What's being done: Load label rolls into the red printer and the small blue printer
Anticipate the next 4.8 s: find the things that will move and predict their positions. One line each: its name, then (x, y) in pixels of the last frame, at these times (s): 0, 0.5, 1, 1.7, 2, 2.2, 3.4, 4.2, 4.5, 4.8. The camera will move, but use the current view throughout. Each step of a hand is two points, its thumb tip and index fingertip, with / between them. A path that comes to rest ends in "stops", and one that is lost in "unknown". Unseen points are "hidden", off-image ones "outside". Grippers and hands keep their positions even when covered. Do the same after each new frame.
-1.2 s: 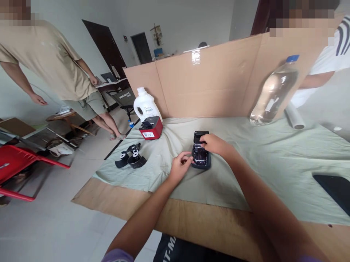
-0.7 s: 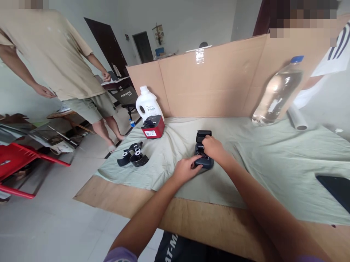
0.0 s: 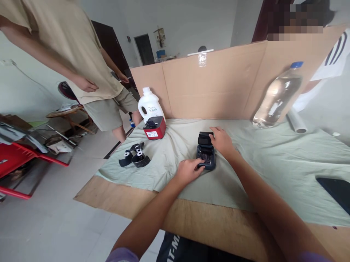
small dark blue label printer: (206, 156) (207, 157) (207, 156) (239, 134) (260, 140) (263, 141) (268, 136) stops
red label printer with black top: (155, 128) (155, 128) (155, 128) (155, 128) (155, 128) (155, 128) (165, 122) (206, 151) stops
left hand: (203, 167)/(204, 163) (203, 167)/(205, 165) (205, 169)/(203, 160) (249, 146)/(246, 128) (273, 150)/(269, 133) (276, 150)/(270, 132) (160, 124)/(157, 121) (196, 152)/(195, 152) stops
right hand: (211, 134)/(209, 130) (210, 148)/(205, 147) (209, 149)/(210, 144) (261, 123)/(249, 130) (286, 130)/(274, 133) (287, 131)/(277, 132) (162, 130)/(169, 119) unknown

